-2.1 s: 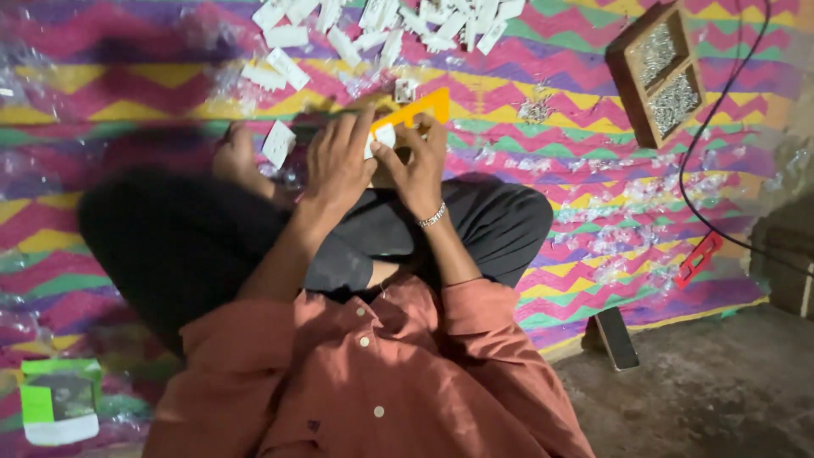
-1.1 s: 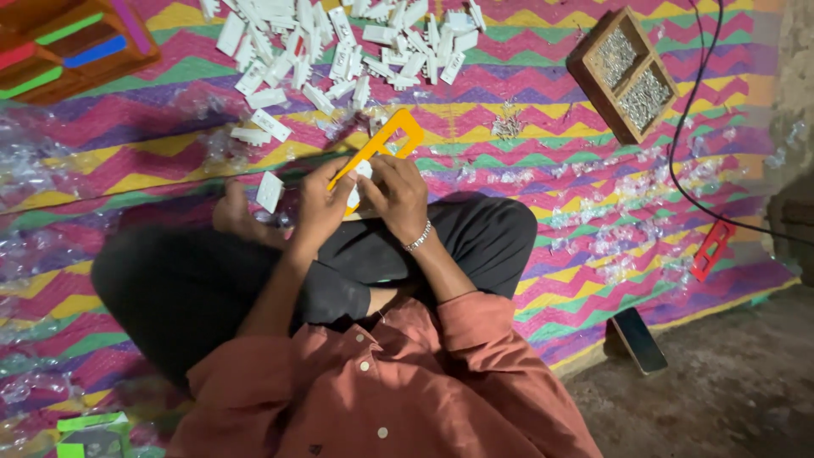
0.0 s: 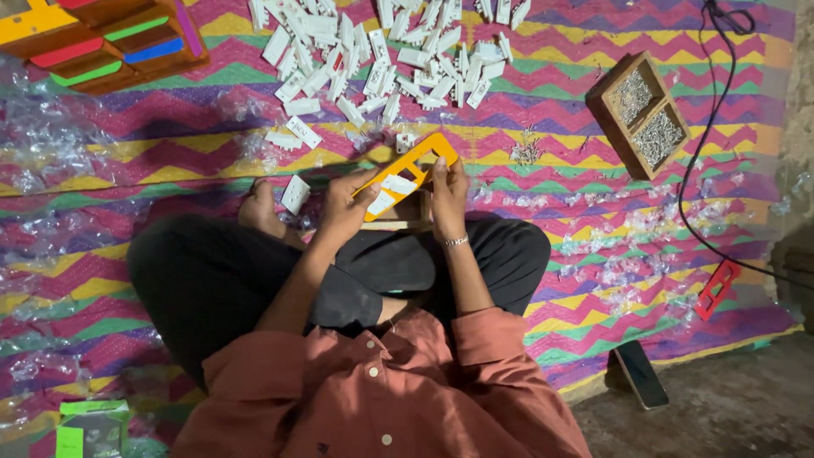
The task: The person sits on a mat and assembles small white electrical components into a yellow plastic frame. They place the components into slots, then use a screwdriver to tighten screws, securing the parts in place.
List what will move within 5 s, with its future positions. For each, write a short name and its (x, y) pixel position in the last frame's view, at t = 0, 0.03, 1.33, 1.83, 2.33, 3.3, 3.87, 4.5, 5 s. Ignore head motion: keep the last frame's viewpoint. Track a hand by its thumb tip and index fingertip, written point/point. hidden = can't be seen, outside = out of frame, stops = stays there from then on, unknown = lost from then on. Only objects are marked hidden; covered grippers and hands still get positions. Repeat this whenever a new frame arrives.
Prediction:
yellow plastic frame: (404, 176) (404, 177) (399, 166) (349, 136) (363, 138) (356, 123) (368, 128) (370, 136) (369, 143)
small white switch module: (399, 184) (399, 185) (389, 182) (349, 137) (365, 143) (366, 141) (372, 149) (374, 154) (376, 156)
left hand: (379, 187)/(379, 172) (379, 187)/(379, 171) (376, 182)/(375, 174) (346, 151)/(340, 142) (352, 145)/(346, 135) (361, 154)/(352, 141) (360, 158)/(357, 139) (364, 162)/(359, 140) (367, 161)/(363, 141)
right hand: (440, 156)/(432, 150) (440, 157)/(433, 152) (393, 179)/(392, 179) (444, 19)/(427, 20) outside outside (427, 178)/(418, 171) (412, 181)/(407, 182) (410, 187)/(413, 170)

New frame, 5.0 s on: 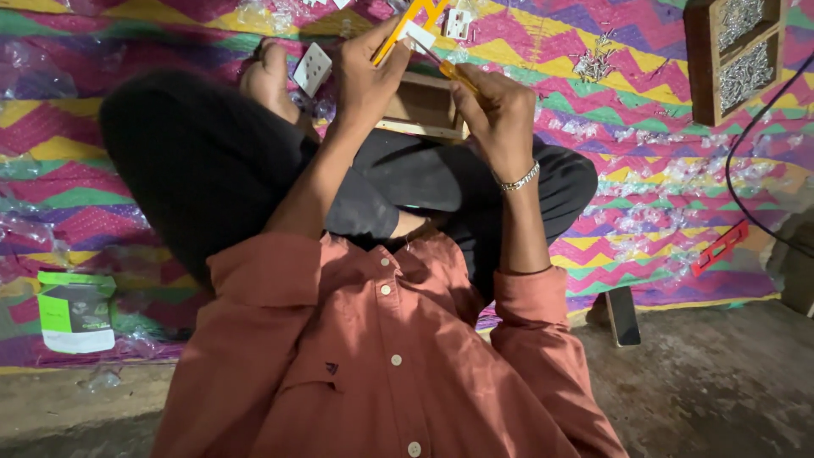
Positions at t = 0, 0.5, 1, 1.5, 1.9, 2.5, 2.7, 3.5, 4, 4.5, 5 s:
yellow plastic frame: (413, 15) (416, 23) (415, 43) (419, 36) (433, 32) (438, 18) (440, 22) (438, 11) stops
yellow-handled screwdriver: (452, 71) (454, 73) (457, 74) (464, 75) (472, 81) (465, 77) stops
left hand: (406, 41)/(405, 9) (417, 47)/(411, 12) (419, 61)/(412, 31) (422, 57)/(416, 22) (423, 57)/(414, 24) (424, 59)/(415, 24) (422, 60)/(413, 20) (415, 42)/(417, 20) (414, 42)/(417, 32) stops
right hand: (457, 86)/(464, 64) (457, 83)/(465, 64) (465, 91)/(465, 61) (460, 83)/(469, 58) (463, 77)/(474, 65) (461, 84)/(468, 67) (471, 73)/(478, 59) (471, 85)/(481, 74) (470, 91)/(473, 82) stops

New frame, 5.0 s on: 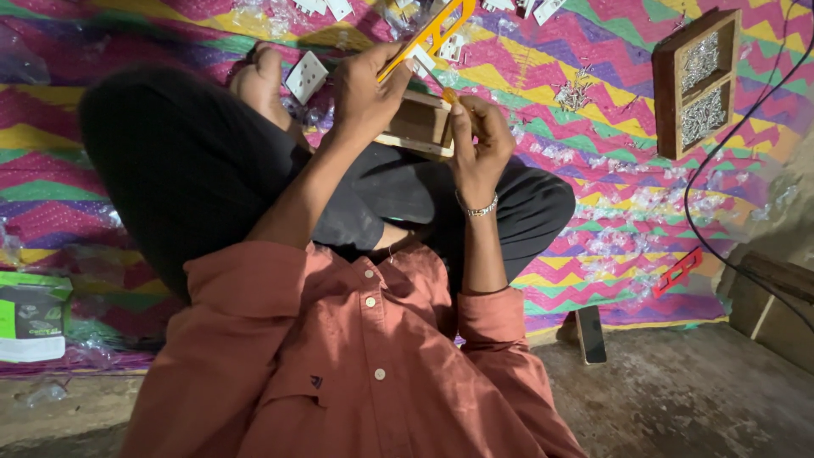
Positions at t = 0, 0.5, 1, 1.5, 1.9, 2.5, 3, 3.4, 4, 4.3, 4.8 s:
yellow plastic frame: (429, 33) (427, 34) (421, 41) (418, 46) (422, 46) (419, 44) (419, 50) (422, 64) (411, 62) (408, 65) (395, 75)
left hand: (410, 60)/(409, 46) (409, 60)/(410, 45) (410, 58)/(411, 46) (411, 63)/(409, 46) (412, 63)/(413, 45) (410, 61)/(412, 50) (408, 62)/(413, 53) (412, 72)/(411, 55) (409, 71)/(401, 69) (410, 71)/(399, 69) (403, 70)/(394, 70)
right hand: (459, 109)/(461, 103) (459, 108)/(462, 102) (459, 109)/(463, 102) (458, 110)/(463, 105) (457, 113)/(469, 113) (469, 110)/(465, 109) (482, 110)/(472, 110) (481, 111)/(472, 112) (479, 114)/(470, 113) (478, 112)/(469, 111) (459, 114)/(458, 116)

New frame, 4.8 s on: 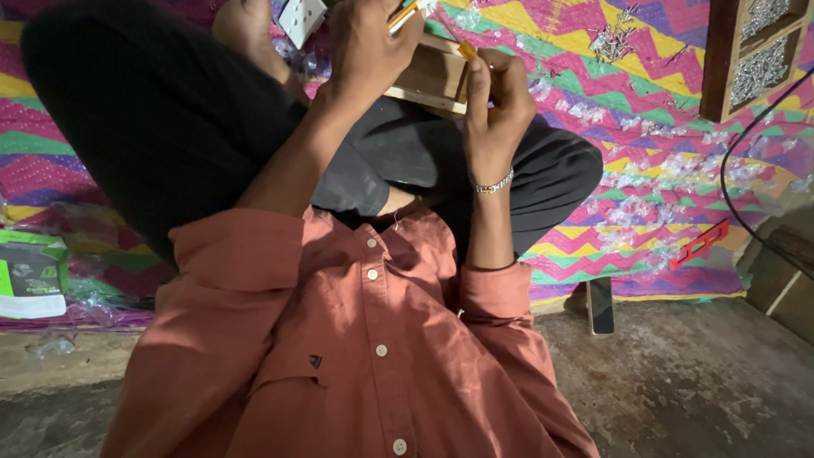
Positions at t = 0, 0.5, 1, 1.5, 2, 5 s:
yellow plastic frame: (406, 14) (401, 8) (403, 12) (401, 12) (396, 15) (432, 44)
small white switch module: (427, 5) hidden hidden hidden hidden (445, 32)
yellow-handled screwdriver: (467, 51) (461, 53) (467, 55) (462, 56) (464, 54) (515, 38)
left hand: (416, 8)/(404, 8) (414, 5)/outside (419, 11)/(402, 8) (413, 8)/outside (414, 7)/(403, 10) (432, 30)/(424, 21)
right hand: (479, 64)/(477, 66) (468, 69)/(471, 68) (475, 68)/(487, 64) (472, 67)/(480, 63) (474, 69)/(479, 60) (510, 58)/(509, 33)

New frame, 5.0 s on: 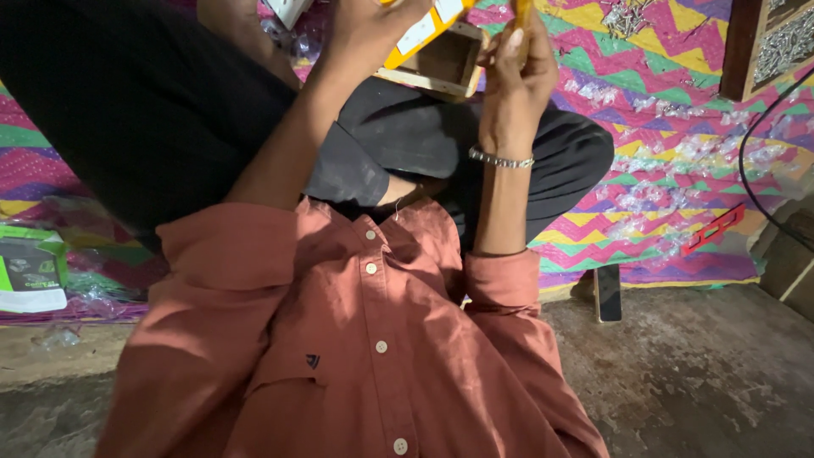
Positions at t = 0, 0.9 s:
yellow plastic frame: (432, 22) (446, 80)
small white switch module: (446, 8) (450, 78)
yellow-handled screwdriver: (521, 13) (469, 53)
left hand: (432, 6)/outside (447, 76)/(445, 57)
right hand: (516, 35)/(515, 8) (458, 69)/(462, 59)

